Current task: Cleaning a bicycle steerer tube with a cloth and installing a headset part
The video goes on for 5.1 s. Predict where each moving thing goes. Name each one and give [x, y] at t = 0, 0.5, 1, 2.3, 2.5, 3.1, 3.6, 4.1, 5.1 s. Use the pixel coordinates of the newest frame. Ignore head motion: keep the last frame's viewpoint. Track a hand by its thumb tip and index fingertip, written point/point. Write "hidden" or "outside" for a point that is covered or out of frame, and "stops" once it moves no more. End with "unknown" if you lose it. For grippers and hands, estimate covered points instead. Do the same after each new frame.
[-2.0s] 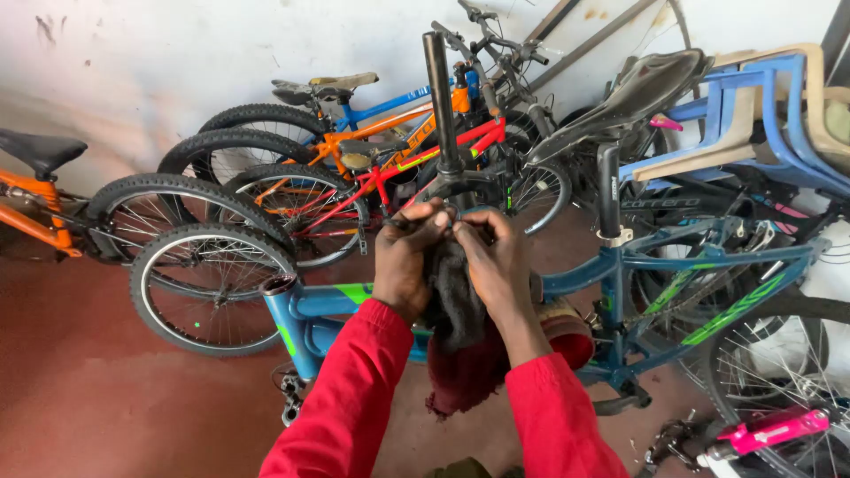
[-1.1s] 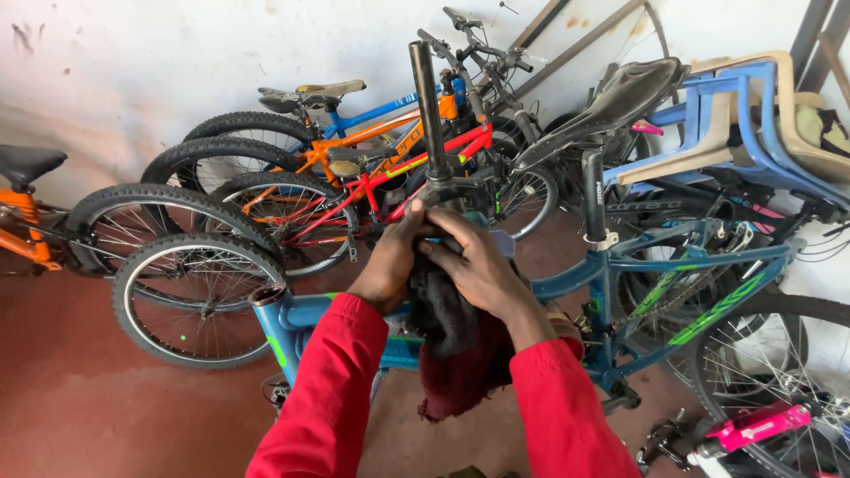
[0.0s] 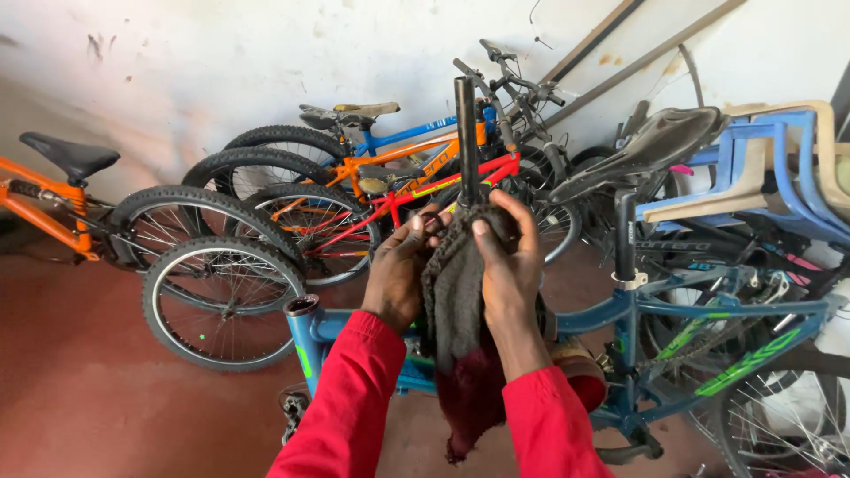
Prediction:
dark grey and maroon cloth: [465, 325] [452, 328] [454, 342] [454, 350] [455, 349] [451, 335] [453, 339] [452, 336] [456, 343]
headset ball bearing ring: [432, 228] [434, 224] [443, 236] hidden hidden [416, 244] [449, 230] [442, 230] [443, 235]
left hand: [423, 216]/[437, 211] [429, 221]/[429, 221] [448, 238]/[445, 229] [435, 244]/[441, 232] [434, 246]/[438, 235] [407, 224]/[408, 225] [451, 227]/[447, 231] [441, 226]/[426, 230] [442, 227]/[429, 231]
right hand: [476, 219]/[494, 192] [469, 218]/[463, 203] [487, 214]/[486, 215] [446, 225]/[447, 229] [446, 225]/[448, 230] [463, 227]/[459, 239] [471, 226]/[471, 226] [477, 227]/[483, 217] [461, 233]/[454, 230]

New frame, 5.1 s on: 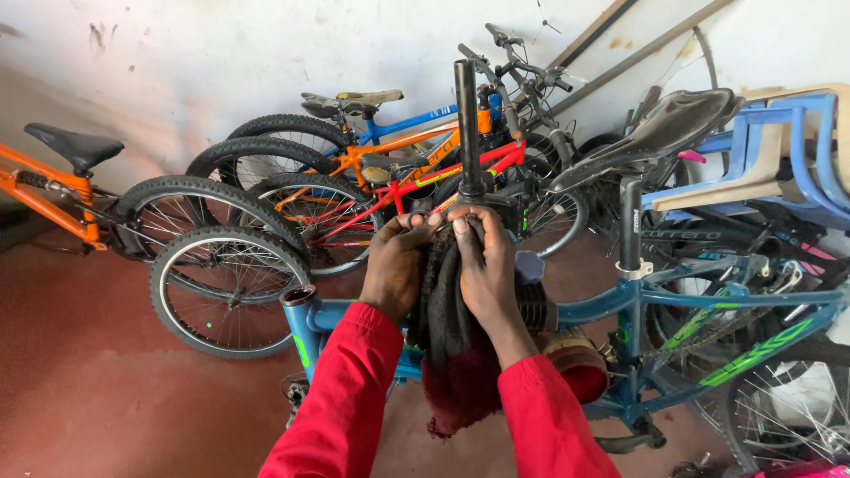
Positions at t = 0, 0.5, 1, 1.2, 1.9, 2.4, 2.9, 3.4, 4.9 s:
headset ball bearing ring: [442, 223] [451, 222] [449, 218] [447, 211] [455, 230] [450, 232] [438, 226] [428, 235] [427, 233]
left hand: [442, 215]/[428, 219] [445, 217]/[446, 206] [450, 221]/[447, 214] [438, 220]/[439, 216] [451, 237]/[458, 235] [451, 237]/[451, 239] [450, 227]/[436, 224] [418, 215]/[424, 210] [422, 222]/[421, 199]
right hand: [459, 220]/[452, 217] [472, 218]/[469, 212] [460, 221]/[456, 214] [488, 214]/[472, 201] [479, 214]/[469, 223] [452, 227]/[459, 210] [439, 234]/[448, 212] [488, 212]/[471, 231] [468, 218]/[453, 225]

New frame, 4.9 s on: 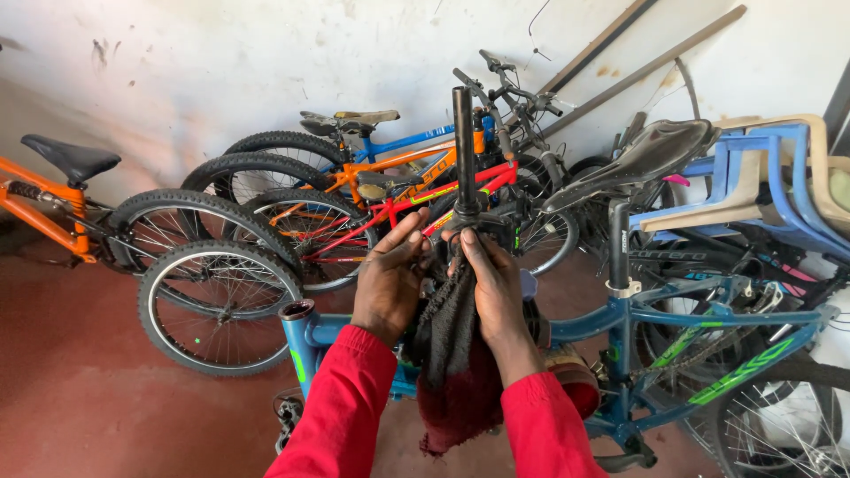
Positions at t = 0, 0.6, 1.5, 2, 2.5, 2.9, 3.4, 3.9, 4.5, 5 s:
dark grey and maroon cloth: [454, 352] [450, 356] [443, 361] [440, 363] [439, 366] [448, 357] [460, 348] stops
headset ball bearing ring: [425, 247] [449, 243] [449, 248] [448, 251] [446, 251] [418, 252] [425, 244] [432, 247] [422, 251] [425, 256]
left hand: [420, 236]/[420, 214] [455, 242]/[451, 236] [458, 247]/[465, 237] [445, 246]/[448, 256] [447, 240]/[441, 261] [411, 228]/[421, 249] [413, 220]/[429, 244] [422, 229]/[430, 221] [406, 229]/[418, 221] [411, 230]/[425, 225]
right hand: [465, 233]/[451, 239] [451, 242]/[446, 226] [464, 227]/[479, 228] [443, 263]/[451, 254] [459, 259]/[452, 257] [480, 253]/[474, 250] [444, 243]/[448, 229] [442, 242]/[447, 236] [457, 219]/[473, 201] [458, 204]/[474, 191]

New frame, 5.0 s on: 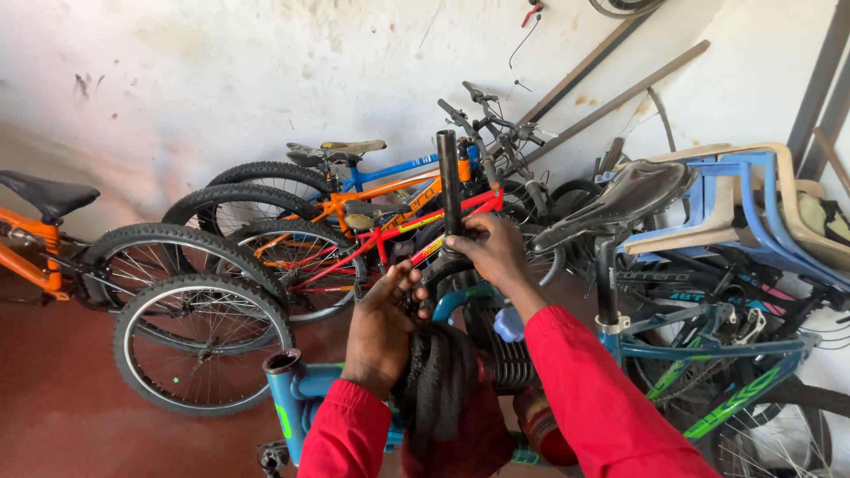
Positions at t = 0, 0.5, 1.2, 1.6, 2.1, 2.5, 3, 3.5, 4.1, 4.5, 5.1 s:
dark grey and maroon cloth: [449, 401] [449, 401] [449, 401] [449, 401] [449, 401] [435, 409] [431, 408] [425, 417] [433, 409] stops
thin black headset ring: [456, 235] [448, 183] [439, 115] [424, 187] [409, 266] [410, 274] [421, 285] [426, 281] [433, 276] [445, 286] [441, 286]
left hand: [396, 272]/[410, 265] [395, 270]/[409, 266] [390, 263]/[407, 262] [384, 257]/[411, 256] [403, 265]/[413, 259] [406, 269]/[414, 270] [427, 286]/[429, 285] [426, 284]/[423, 281] [430, 269]/[431, 266] [450, 288]/[443, 274] [441, 287]/[441, 279]
right hand: [443, 241]/[459, 226] [438, 183]/[454, 177] [431, 126]/[443, 111] [418, 202]/[431, 175] [418, 311]/[430, 312] [465, 255]/[461, 254] [427, 266]/[427, 262] [437, 269]/[438, 271] [442, 284]/[437, 279] [436, 299]/[435, 276] [451, 286]/[441, 283]

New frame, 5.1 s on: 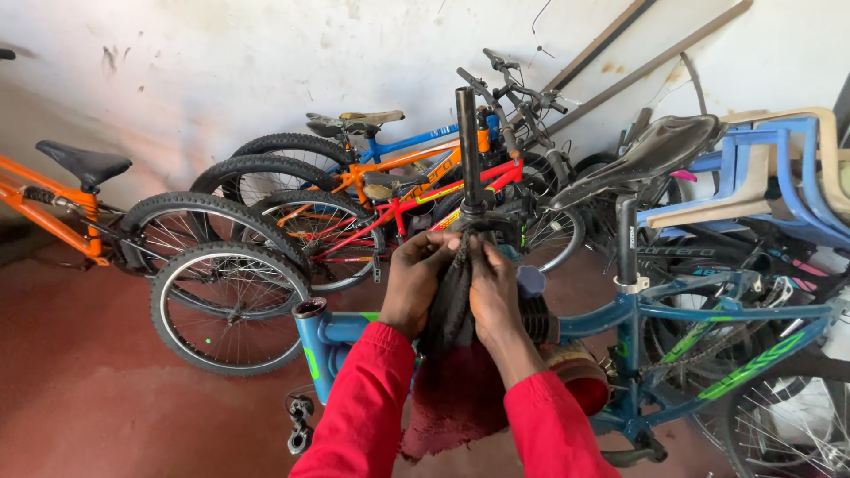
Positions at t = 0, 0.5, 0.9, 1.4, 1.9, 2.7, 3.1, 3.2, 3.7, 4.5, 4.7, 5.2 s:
dark grey and maroon cloth: [454, 356] [452, 354] [454, 363] [452, 359] [453, 351] [460, 351] [474, 346] [472, 345] [475, 309] stops
thick black headset cup: hidden hidden hidden hidden hidden [478, 211] [478, 211] [478, 211] [476, 211] [479, 105] [473, 93] [479, 87]
left hand: [461, 241]/[461, 235] [455, 244]/[453, 232] [472, 257]/[457, 244] [460, 246]/[461, 245] [464, 258]/[472, 247] [453, 243]/[445, 228] [447, 244]/[448, 221] [454, 238]/[452, 225] [433, 209]/[436, 203] [447, 202]/[459, 203] [443, 198]/[459, 201] [426, 182]/[460, 181]
right hand: [470, 243]/[461, 240] [461, 242]/[451, 242] [473, 256]/[462, 241] [479, 247]/[477, 257] [497, 244]/[486, 256] [461, 245]/[463, 256] [496, 235]/[494, 235] [477, 232]/[484, 225] [463, 223]/[487, 186] [461, 122]/[490, 99] [458, 104]/[484, 86] [464, 99]/[492, 78]

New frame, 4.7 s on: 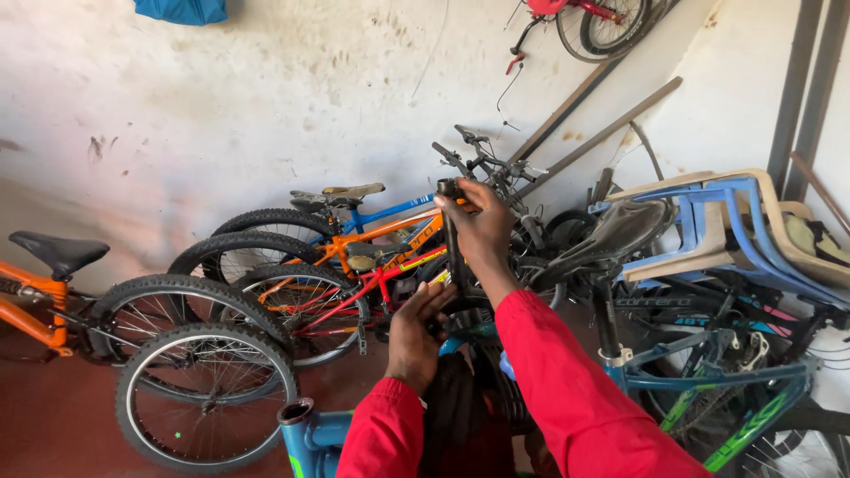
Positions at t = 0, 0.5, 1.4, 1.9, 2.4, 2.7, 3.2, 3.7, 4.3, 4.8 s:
dark grey and maroon cloth: [460, 414] [460, 414] [460, 414] outside outside outside outside outside outside outside
thick black headset cup: [449, 189] [454, 190] [451, 282] [414, 275] [412, 316] [407, 309] [395, 309] [426, 310] [409, 318] [371, 321]
left hand: [427, 283]/[443, 284] [410, 273]/[442, 268] [440, 287]/[449, 278] [404, 279]/[413, 276] [406, 315]/[413, 313] [396, 311]/[404, 310] [381, 311]/[393, 305] [412, 309]/[423, 307] [396, 306]/[410, 316] [358, 309]/[373, 317]
right hand: [436, 198]/[459, 180] [441, 200]/[465, 180] [461, 329]/[459, 316] [443, 325]/[441, 335] [477, 327]/[462, 327] [443, 423]/[439, 394] [452, 358]/[432, 341] [444, 322]/[450, 308] [424, 369]/[426, 341] [509, 353]/[508, 342]

